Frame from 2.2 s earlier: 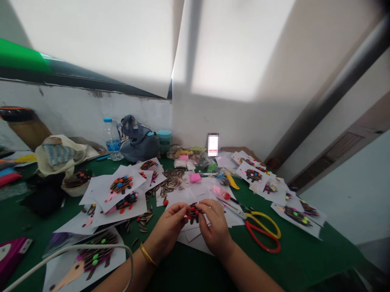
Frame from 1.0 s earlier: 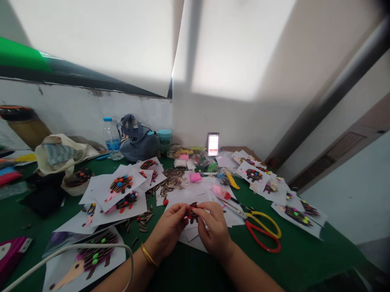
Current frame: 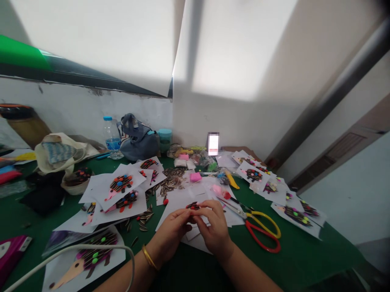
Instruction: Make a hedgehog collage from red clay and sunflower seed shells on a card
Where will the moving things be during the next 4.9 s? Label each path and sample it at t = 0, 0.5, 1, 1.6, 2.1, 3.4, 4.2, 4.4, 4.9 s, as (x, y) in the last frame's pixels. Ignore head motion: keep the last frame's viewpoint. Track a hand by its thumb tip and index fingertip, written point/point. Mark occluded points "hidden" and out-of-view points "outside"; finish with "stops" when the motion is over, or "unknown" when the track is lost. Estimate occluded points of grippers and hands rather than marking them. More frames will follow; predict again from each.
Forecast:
left hand: (192, 210)/(197, 213) (194, 212)/(198, 213) (194, 214)/(194, 218) (179, 207)/(183, 200) (178, 208)/(182, 201) (175, 208)/(182, 202) (175, 212)/(184, 207) stops
right hand: (199, 216)/(195, 212) (198, 215)/(193, 211) (196, 217)/(191, 215) (191, 228)/(191, 231) (194, 240)/(187, 236) (197, 234)/(188, 231) (196, 243)/(185, 237) (195, 243)/(186, 240) (196, 228)/(186, 223)

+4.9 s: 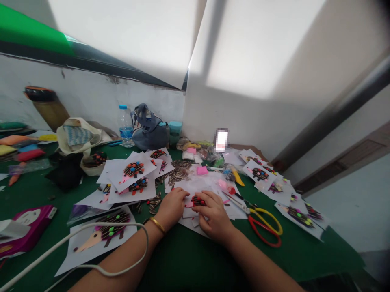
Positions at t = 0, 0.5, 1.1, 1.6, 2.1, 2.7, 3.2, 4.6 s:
right hand: (202, 215)/(193, 211) (194, 218)/(193, 219) (193, 202)/(191, 204) (191, 203)/(189, 206) (195, 205)/(188, 207) (195, 208)/(189, 208) (194, 213)/(187, 211) (225, 202)/(219, 187)

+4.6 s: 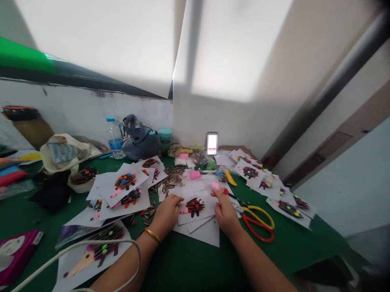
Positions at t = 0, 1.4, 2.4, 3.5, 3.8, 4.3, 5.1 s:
white card with red clay and seed hedgehog: (195, 207) (195, 205) (195, 202) (194, 201) (194, 204) (146, 189) (127, 201)
blank white paper card: (200, 222) (200, 222) (200, 222) (200, 222) (200, 222) (200, 222) (192, 204)
left hand: (176, 205)/(184, 201) (177, 199)/(180, 199) (179, 195)/(180, 199) (180, 195)/(180, 195) (173, 192)/(175, 194) (216, 259)/(215, 261) (195, 230)/(200, 221)
right hand: (218, 205)/(212, 190) (213, 202)/(210, 188) (214, 201)/(212, 205) (211, 201)/(210, 208) (212, 201)/(211, 207) (164, 185)/(163, 189) (203, 194)/(197, 187)

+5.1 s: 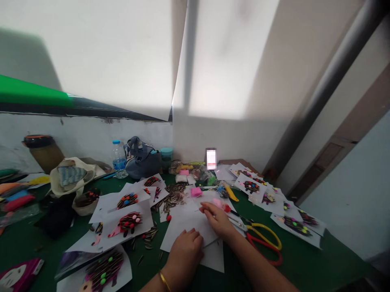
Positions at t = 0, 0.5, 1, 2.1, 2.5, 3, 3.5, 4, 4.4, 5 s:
blank white paper card: (194, 223) (199, 223) (192, 214) (202, 224) (205, 226) (205, 226) (202, 231) stops
black pen: (242, 218) (242, 218) (242, 218) (243, 208) (233, 217) (230, 210) (213, 218) (211, 234) stops
left hand: (198, 253)/(203, 243) (194, 245)/(201, 247) (189, 230)/(193, 230) (197, 246)/(205, 242) (200, 246)/(208, 242) (203, 263)/(205, 239) (195, 250)/(196, 235) (194, 253)/(192, 230) stops
right hand: (205, 212)/(199, 204) (226, 221)/(222, 223) (222, 226)/(212, 210) (247, 212)/(246, 213) (230, 223)/(233, 220) (229, 217)/(225, 201) (206, 218)/(204, 217) (199, 236)/(198, 237) stops

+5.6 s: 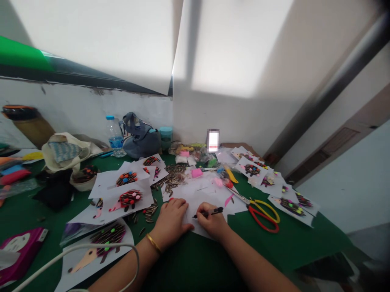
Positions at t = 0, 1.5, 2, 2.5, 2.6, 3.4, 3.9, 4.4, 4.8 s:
right hand: (199, 213)/(198, 216) (202, 207)/(201, 210) stops

